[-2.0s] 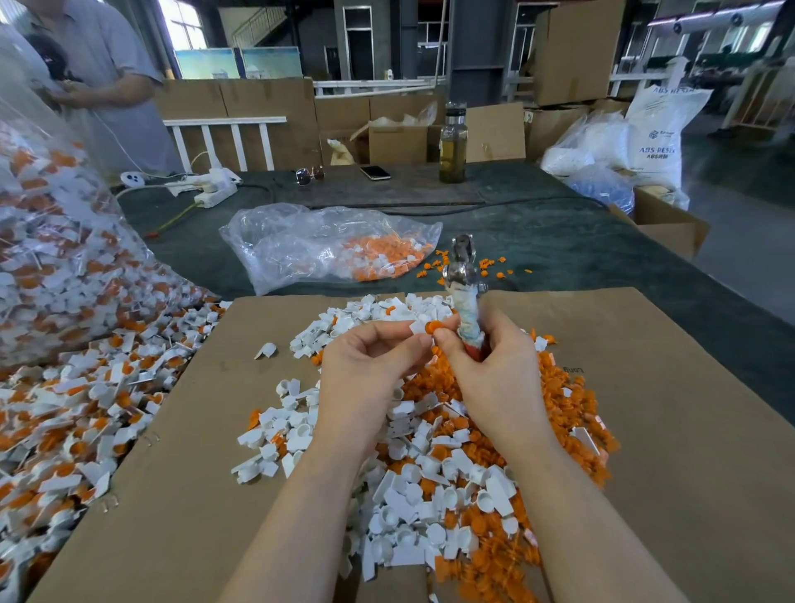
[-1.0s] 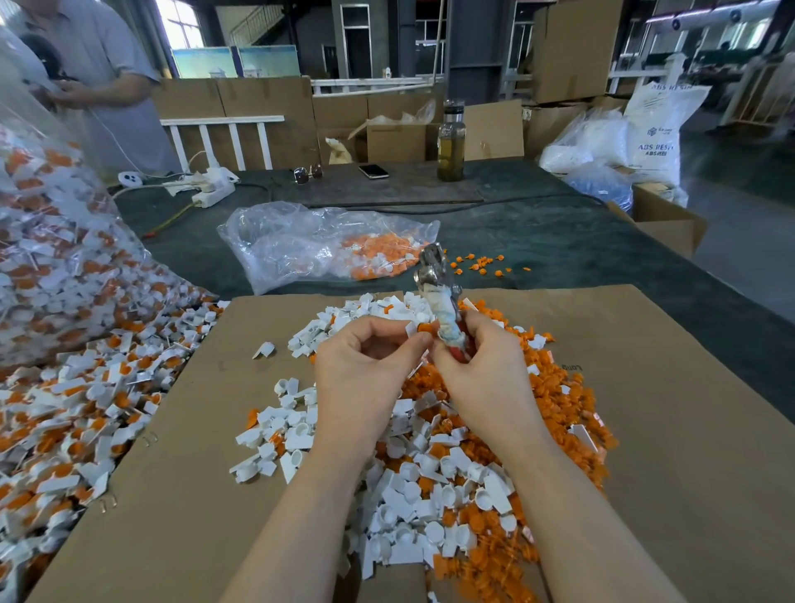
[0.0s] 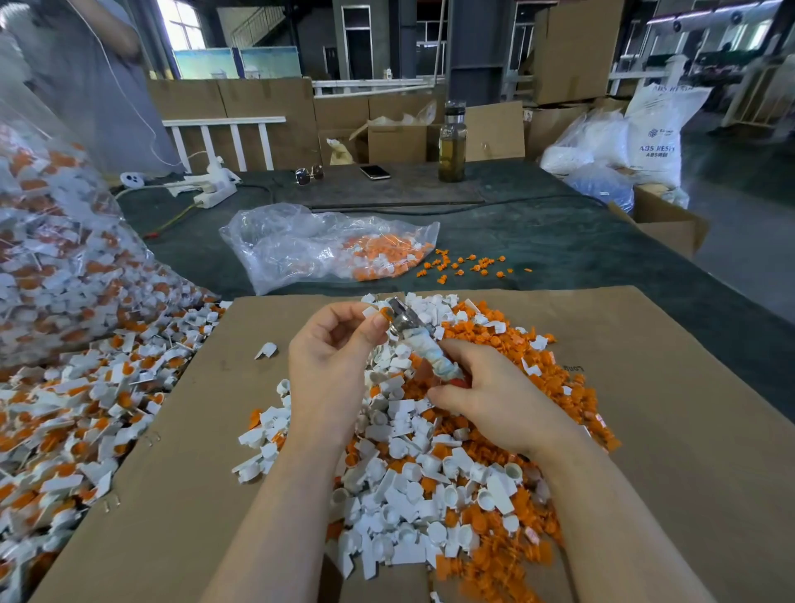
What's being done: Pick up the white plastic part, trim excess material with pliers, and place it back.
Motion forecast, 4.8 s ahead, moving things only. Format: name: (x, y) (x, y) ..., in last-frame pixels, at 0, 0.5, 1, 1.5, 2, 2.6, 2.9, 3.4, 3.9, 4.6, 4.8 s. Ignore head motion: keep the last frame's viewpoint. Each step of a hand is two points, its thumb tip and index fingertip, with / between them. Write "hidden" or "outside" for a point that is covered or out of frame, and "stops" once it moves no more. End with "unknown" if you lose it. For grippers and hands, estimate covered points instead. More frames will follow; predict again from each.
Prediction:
metal pliers with taped red handles: (422, 342) (420, 343) (438, 333) (457, 337) (447, 353) (442, 352) (454, 329) (453, 332) (433, 349) (454, 306) (463, 299)
small white plastic part with orange insert: (375, 313) (370, 312) (263, 323) (208, 351) hidden hidden hidden hidden hidden hidden hidden
small white plastic part with orange insert: hidden hidden hidden hidden hidden (365, 339) (375, 335) (388, 335) (385, 331) (408, 333) (415, 334)
left hand: (382, 314)/(382, 312) (379, 315)/(379, 313) (266, 327)/(269, 324) (236, 337)/(225, 338) (334, 365)/(334, 359) (368, 339)/(363, 338) (381, 336)/(384, 310) (402, 332)/(405, 317) (394, 327)/(397, 322) (412, 337)/(409, 325) (419, 338)/(413, 331)
right hand: (424, 388)/(416, 368) (428, 385)/(419, 384) (443, 368)/(443, 365) (464, 363)/(473, 365) (452, 374)/(465, 357) (450, 377)/(460, 360) (444, 351)/(464, 344) (453, 357)/(463, 355) (439, 375)/(449, 367) (432, 340)/(438, 318) (434, 334)/(450, 321)

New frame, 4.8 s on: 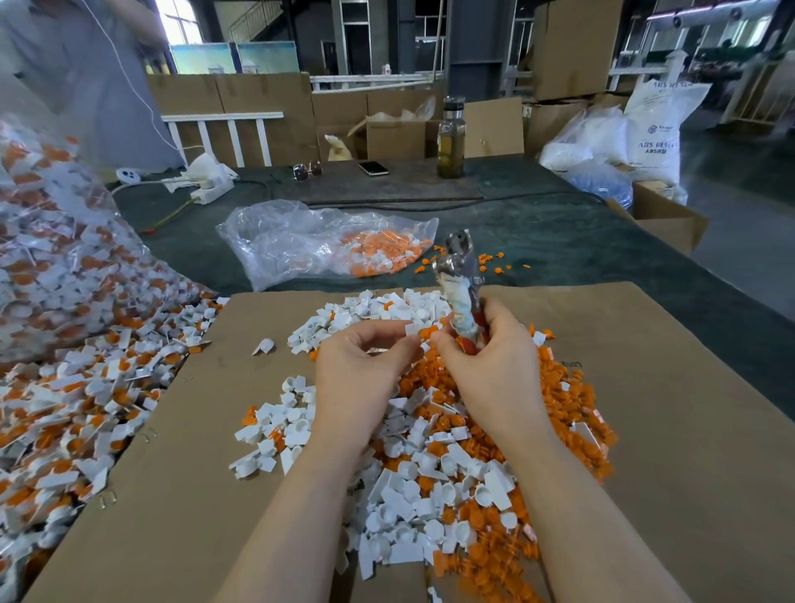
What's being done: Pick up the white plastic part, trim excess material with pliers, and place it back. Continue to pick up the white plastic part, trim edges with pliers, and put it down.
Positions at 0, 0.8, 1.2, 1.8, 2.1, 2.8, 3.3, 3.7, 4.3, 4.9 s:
metal pliers with taped red handles: (461, 295) (462, 295) (447, 299) (426, 333) (424, 339) (421, 342) (419, 341) (417, 342) (458, 330) (456, 332)
small white plastic part with orange insert: (412, 329) (424, 329) (417, 329) (375, 308) (375, 307) (372, 309) (372, 307) (371, 308) (233, 345) (229, 354)
left hand: (417, 334)/(411, 327) (427, 337)/(423, 329) (426, 330)/(416, 330) (380, 312)/(377, 309) (379, 314)/(378, 311) (377, 315)/(376, 312) (377, 313)/(376, 310) (379, 313)/(378, 310) (244, 353)/(244, 343) (309, 351)/(314, 339)
right hand: (432, 330)/(448, 316) (432, 330)/(450, 311) (435, 341)/(439, 317) (426, 378)/(424, 358) (424, 384)/(416, 366) (429, 384)/(424, 383) (423, 384)/(416, 379) (424, 380)/(420, 381) (464, 358)/(472, 358) (463, 358)/(475, 358)

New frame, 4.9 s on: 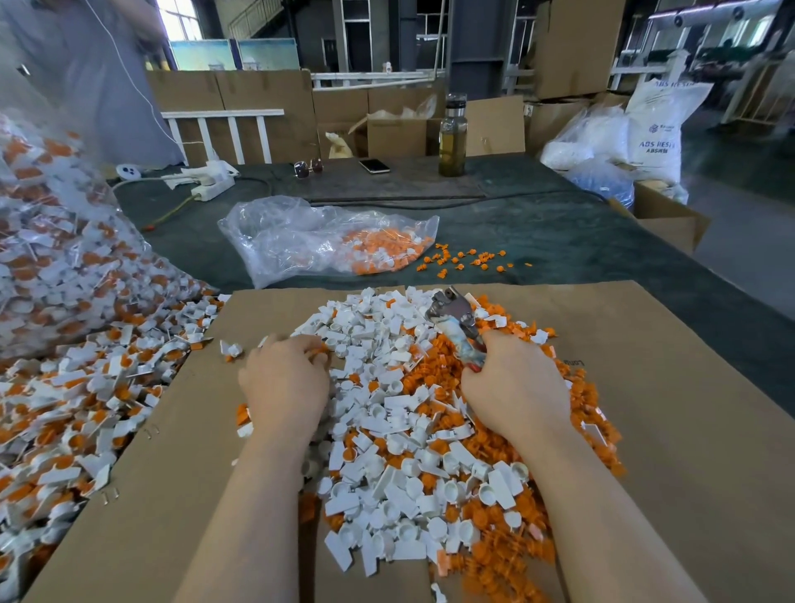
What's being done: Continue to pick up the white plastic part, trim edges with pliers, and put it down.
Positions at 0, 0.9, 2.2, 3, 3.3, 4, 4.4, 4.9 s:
metal pliers with taped red handles: (458, 329) (456, 319) (463, 303) (466, 296) (464, 297) (451, 311) (442, 317) (458, 299)
small white plastic part with orange insert: hidden (368, 333) (400, 330) (432, 319) (434, 321) (411, 313) (404, 311) (427, 322)
left hand: (311, 348)/(316, 336) (366, 336)/(371, 326) (400, 331)/(405, 315) (434, 327)/(431, 322) (434, 329)/(432, 324) (405, 312)/(401, 316) (402, 311)/(397, 313) (428, 322)/(426, 326)
right hand: (465, 356)/(477, 356) (455, 348)/(465, 344) (444, 328)/(456, 332) (445, 328)/(462, 324) (442, 327)/(458, 327) (442, 352)/(443, 347) (427, 349)/(434, 348) (434, 325)/(444, 323)

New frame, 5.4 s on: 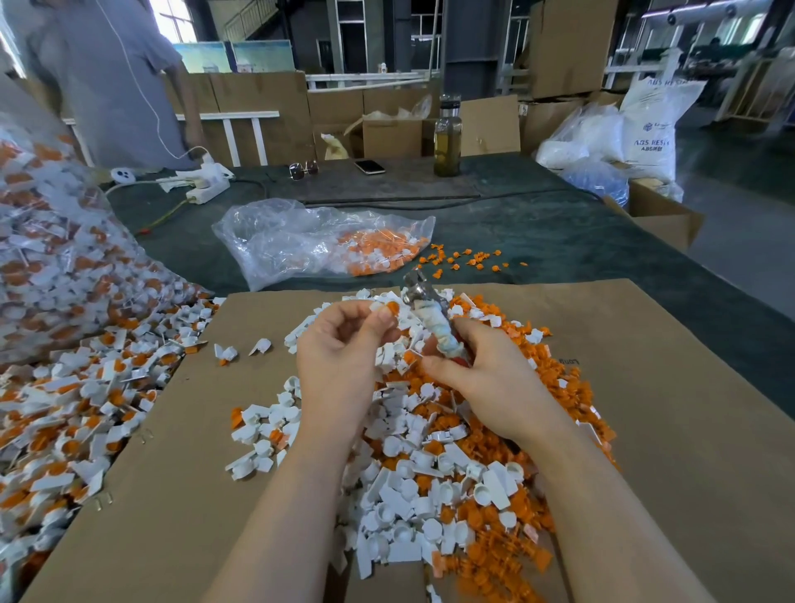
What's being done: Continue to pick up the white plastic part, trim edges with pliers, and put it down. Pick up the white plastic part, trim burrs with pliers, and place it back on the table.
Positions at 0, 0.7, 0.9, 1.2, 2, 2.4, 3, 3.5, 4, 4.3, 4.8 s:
metal pliers with taped red handles: (435, 318) (416, 337) (416, 338) (427, 330) (452, 324) (453, 329) (440, 352) (439, 344) (459, 309) (462, 310) (423, 346)
small white plastic part with orange insert: (384, 307) (370, 304) (370, 306) (325, 305) (221, 349) (195, 357) (191, 363) stops
small white plastic part with orange insert: hidden hidden hidden hidden hidden hidden hidden (359, 333) (380, 324) (387, 324) (367, 320)
left hand: (385, 310)/(382, 312) (374, 305)/(378, 310) (375, 308)/(378, 312) (327, 313)/(326, 306) (245, 342)/(240, 335) (216, 339)/(230, 335) (331, 358)/(336, 359) (359, 325)/(356, 337) (368, 331)/(379, 311) (383, 334)/(384, 321) (373, 325)/(362, 310)
right hand: (417, 356)/(424, 347) (415, 376)/(412, 377) (416, 376)/(413, 375) (430, 366)/(431, 362) (451, 350)/(459, 348) (458, 356)/(468, 354) (447, 374)/(460, 351) (446, 370)/(461, 360) (449, 342)/(457, 325) (455, 343)/(460, 335) (426, 373)/(438, 366)

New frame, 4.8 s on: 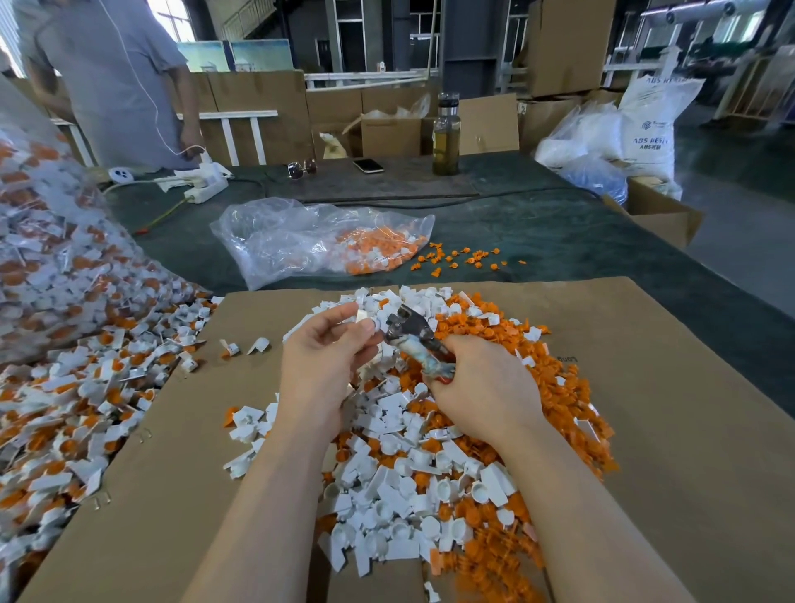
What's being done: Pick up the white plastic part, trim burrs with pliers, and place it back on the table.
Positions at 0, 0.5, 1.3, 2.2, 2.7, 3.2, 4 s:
metal pliers with taped red handles: (421, 344) (444, 308) (458, 291) (444, 296) (434, 314) (421, 333) (418, 333)
small white plastic part with orange insert: (365, 318) (377, 322) (416, 326) (420, 326) (386, 309) (377, 304) (373, 303)
left hand: (371, 323)/(360, 308) (385, 321)/(379, 321) (420, 328)/(418, 319) (424, 327)/(423, 321) (386, 312)/(382, 309) (377, 308)/(377, 306) (378, 308)/(379, 302)
right hand: (424, 371)/(437, 364) (428, 339)/(441, 332) (432, 327)/(452, 311) (438, 338)/(439, 309) (429, 354)/(427, 335) (430, 365)/(418, 349) (428, 366)/(426, 370)

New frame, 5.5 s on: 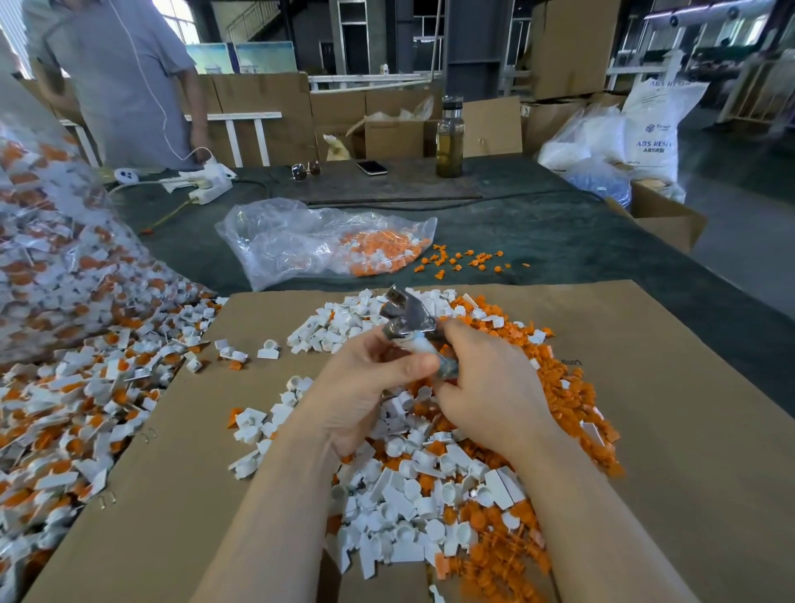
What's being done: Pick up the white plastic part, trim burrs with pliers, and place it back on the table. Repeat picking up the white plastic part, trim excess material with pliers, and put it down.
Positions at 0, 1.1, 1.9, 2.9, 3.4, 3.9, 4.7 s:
metal pliers with taped red handles: (420, 338) (459, 336) (443, 305) (460, 284) (467, 284) (458, 286) (459, 275)
left hand: (441, 369)/(435, 339) (394, 349)/(355, 347) (442, 371)/(431, 341) (433, 339)/(417, 315) (435, 381)/(429, 358) (413, 368)/(416, 359) (421, 331)/(415, 331)
right hand: (434, 378)/(443, 355) (480, 375)/(501, 340) (445, 337)/(459, 313) (441, 324)/(453, 305) (454, 323)/(464, 304) (446, 326)/(461, 302) (437, 319)/(456, 294)

